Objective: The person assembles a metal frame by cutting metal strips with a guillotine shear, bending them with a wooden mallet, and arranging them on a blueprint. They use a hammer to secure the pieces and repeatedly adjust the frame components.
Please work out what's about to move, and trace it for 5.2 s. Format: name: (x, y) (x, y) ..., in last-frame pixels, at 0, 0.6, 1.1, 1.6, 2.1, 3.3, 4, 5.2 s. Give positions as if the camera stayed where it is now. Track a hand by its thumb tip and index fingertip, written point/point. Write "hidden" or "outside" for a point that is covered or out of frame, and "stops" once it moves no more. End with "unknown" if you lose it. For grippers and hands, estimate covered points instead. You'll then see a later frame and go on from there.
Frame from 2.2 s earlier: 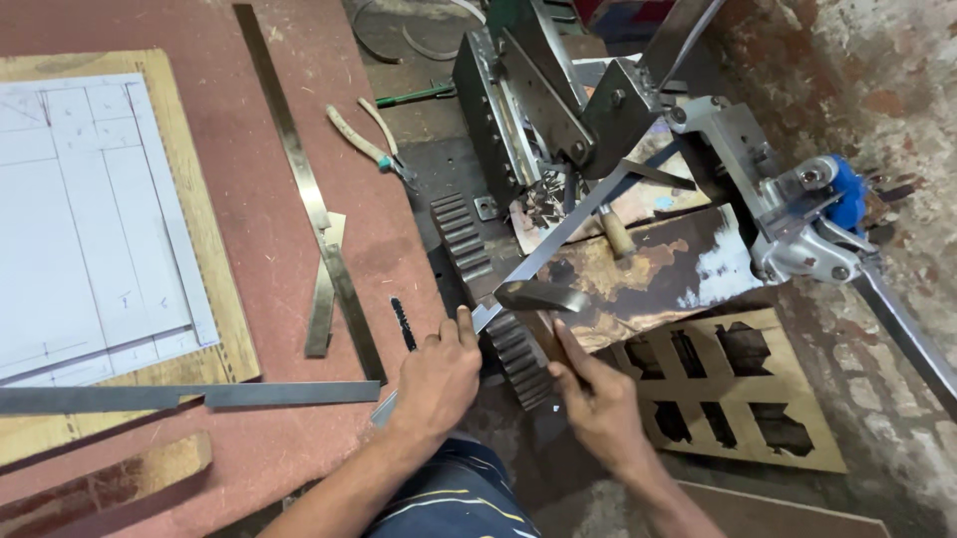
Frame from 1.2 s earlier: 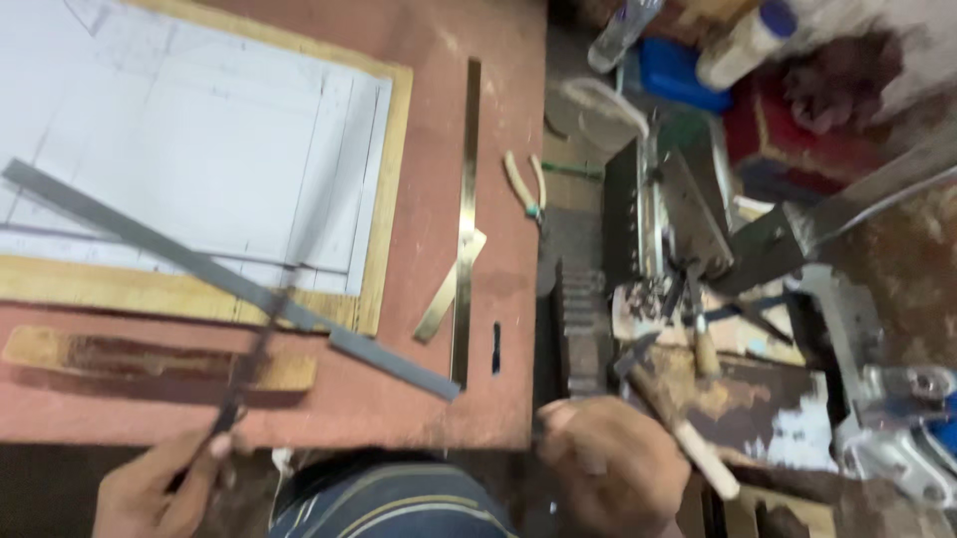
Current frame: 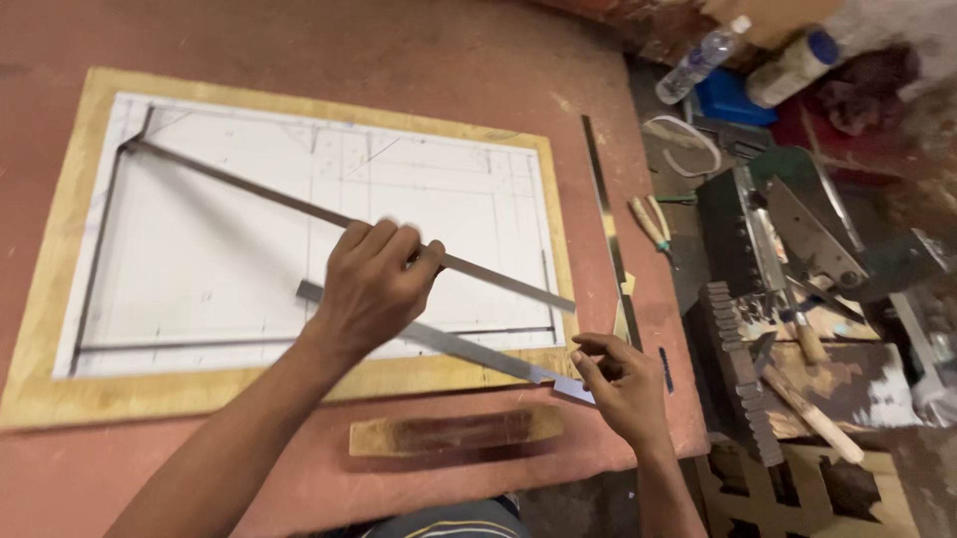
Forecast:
long notched steel strip: (359, 227) (340, 192) (345, 185) (329, 182) (343, 180) (305, 186) (308, 185) (317, 188)
wooden block mallet: (456, 433) (456, 433) (456, 433) (458, 443) (600, 316) (528, 238) (473, 229) (424, 196)
left hand: (435, 255)/(435, 253) (446, 193)/(449, 194) (341, 188)/(335, 176) (336, 180)/(352, 174) (321, 184)/(355, 177) (330, 192)/(358, 184) (328, 196)/(351, 185) (275, 190)/(284, 189)
right hand: (576, 353)/(578, 336) (593, 283)/(592, 274) (561, 314)/(565, 304) (506, 461)/(511, 423) (580, 344)/(593, 330) (526, 266)/(544, 231) (475, 249)/(495, 204) (409, 249)/(426, 187)

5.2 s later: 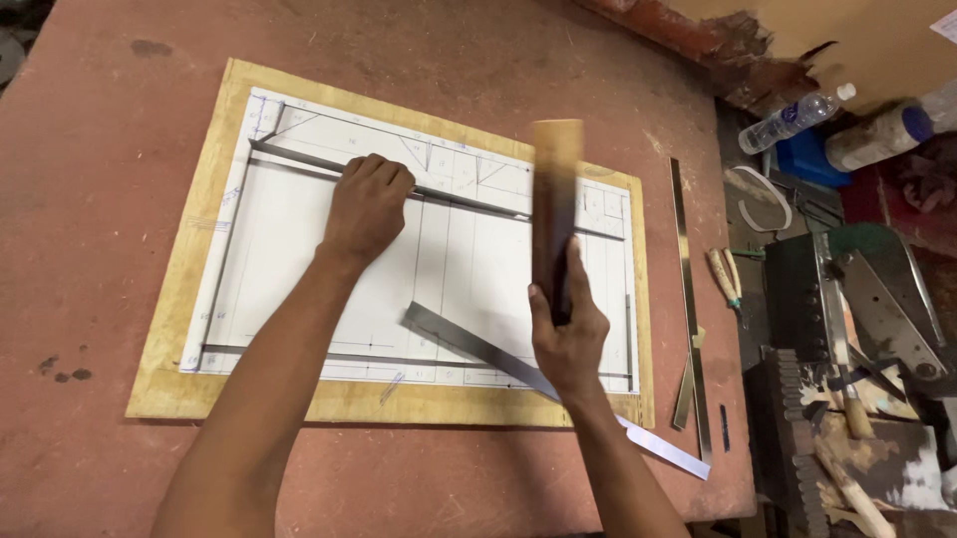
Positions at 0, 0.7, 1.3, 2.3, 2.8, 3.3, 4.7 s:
long notched steel strip: (434, 194) (434, 198) (437, 197) (422, 197) (405, 190) (431, 203) (440, 200)
wooden block mallet: (555, 232) (487, 243) (511, 227) (601, 300) (670, 332) (651, 336) (668, 292)
left hand: (395, 188)/(403, 189) (392, 198)/(403, 194) (392, 199)/(399, 197) (397, 192)/(401, 191) (397, 190)/(396, 192) (395, 206)/(407, 193) (376, 183)/(344, 140)
right hand: (527, 280)/(562, 226) (499, 296)/(512, 240) (498, 280)/(525, 226) (589, 322)/(615, 285) (672, 345)/(656, 337) (658, 339)/(643, 328) (652, 336)/(689, 293)

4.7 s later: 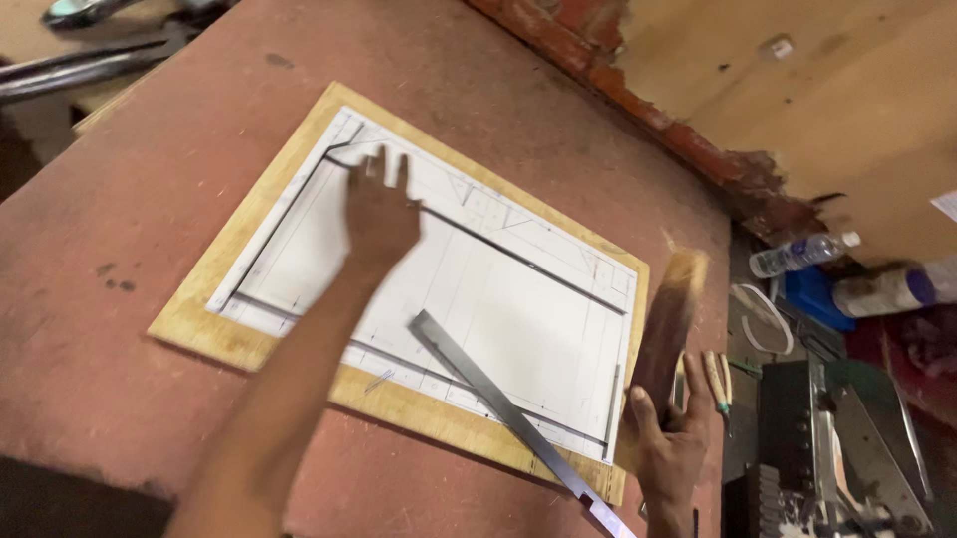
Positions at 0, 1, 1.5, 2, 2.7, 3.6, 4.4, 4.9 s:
long notched steel strip: (516, 423) (516, 423) (516, 423) (516, 423) (516, 423) (524, 449) (547, 380) (532, 321)
wooden block mallet: (662, 351) (573, 285) (572, 315) (681, 509) (707, 421) (697, 336) stops
left hand: (422, 202)/(406, 160) (427, 222)/(424, 191) (431, 223)/(424, 191) (416, 225)/(413, 191) (510, 472)/(514, 417) (476, 480)/(463, 376) (471, 489)/(481, 398) (545, 332)/(567, 326)
right hand: (642, 395)/(683, 362) (552, 331)/(587, 286) (553, 362)/(582, 325) (640, 522)/(644, 531) (694, 445)/(715, 450) outside/(603, 511) (610, 502)/(623, 495) (685, 432)/(722, 429)

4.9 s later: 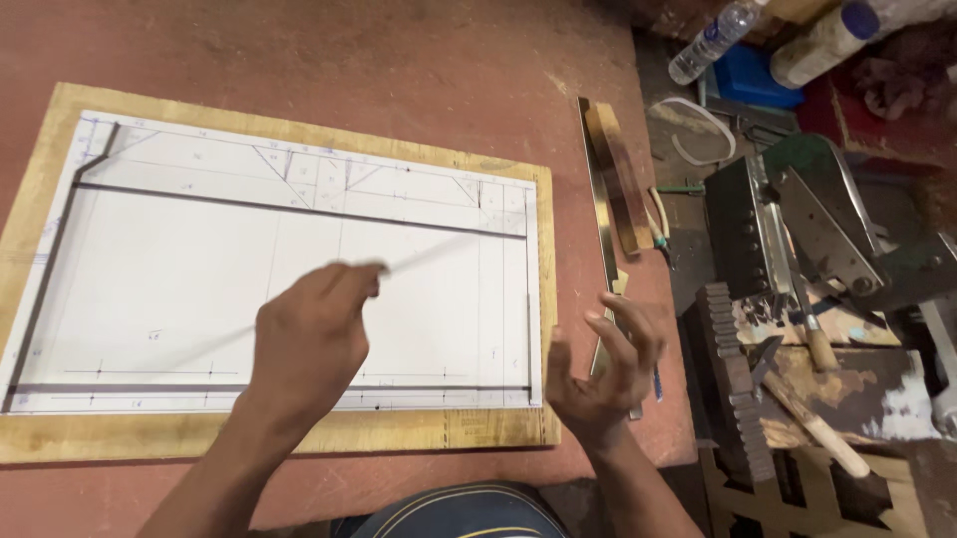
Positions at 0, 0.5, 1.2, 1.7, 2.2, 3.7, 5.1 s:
long notched steel strip: (351, 281) (346, 175) (418, 222) (362, 198) (355, 189) (323, 193) (302, 192)
left hand: (359, 292)/(383, 273) (400, 238)/(409, 227) (450, 246)/(452, 213) (371, 217)/(369, 195) (364, 206)/(361, 185) (343, 196)/(337, 178) (331, 188)/(327, 186)
right hand: (561, 329)/(590, 315) (472, 364)/(465, 373) (609, 254)/(635, 223) (555, 229)/(549, 224) (546, 216)/(541, 213) (523, 203)/(523, 201) (523, 211)/(524, 204)

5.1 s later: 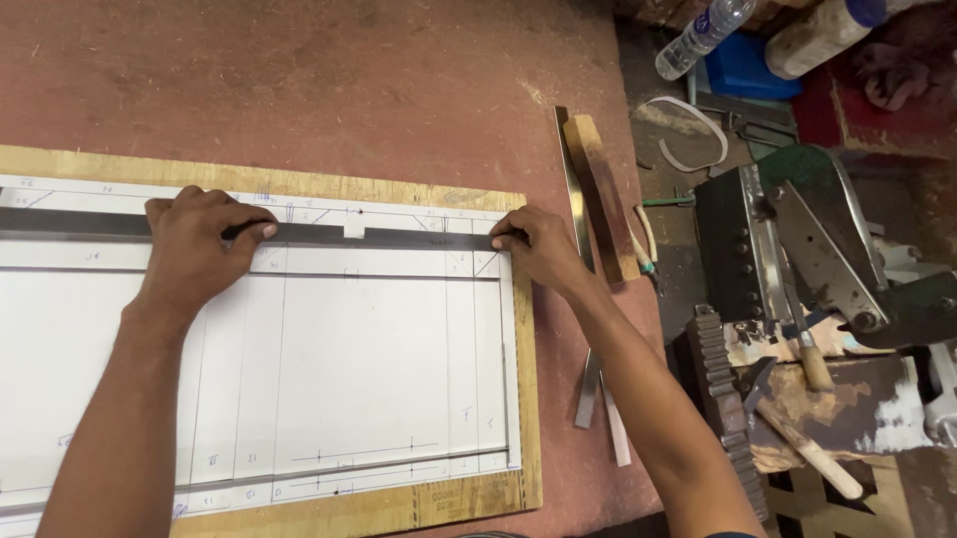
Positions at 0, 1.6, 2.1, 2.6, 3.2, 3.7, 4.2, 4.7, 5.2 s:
long notched steel strip: (239, 230) (374, 233) hidden hidden (294, 209) (257, 230) (239, 225) (234, 224) (239, 215)
small black marker: (650, 444) (650, 444) (650, 444) (664, 392) (570, 350) outside outside outside (175, 242)
right hand: (495, 244)/(495, 236) (534, 256)/(551, 232) (604, 479)/(612, 476) (657, 409)/(670, 398) (554, 341)/(556, 329) outside outside/(8, 180) (3, 200)/(14, 179) (144, 249)/(159, 208)

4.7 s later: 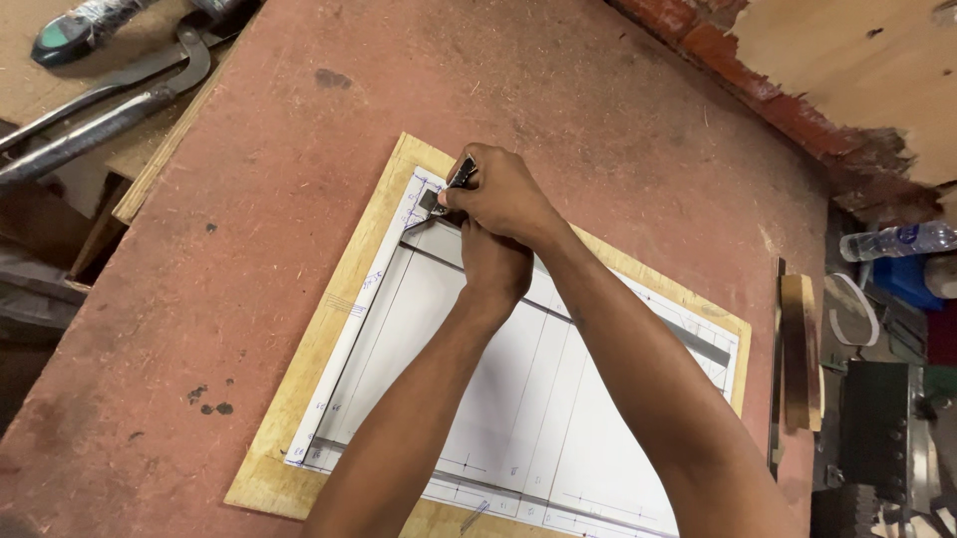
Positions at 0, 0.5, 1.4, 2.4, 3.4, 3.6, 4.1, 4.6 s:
long notched steel strip: (568, 279) (572, 273) (853, 430) (811, 462) (810, 439) (808, 438) outside (694, 455)
small black marker: (459, 179) (613, 312) hidden hidden hidden hidden hidden (670, 489)
left hand: (523, 221)/(522, 223) (528, 233)/(531, 236) outside outside/(923, 534) (939, 516)/(943, 497) (930, 512)/(935, 494) outside unknown
right hand: (446, 201)/(459, 188) (573, 298)/(598, 273) outside outside outside outside outside (835, 534)/(817, 504)

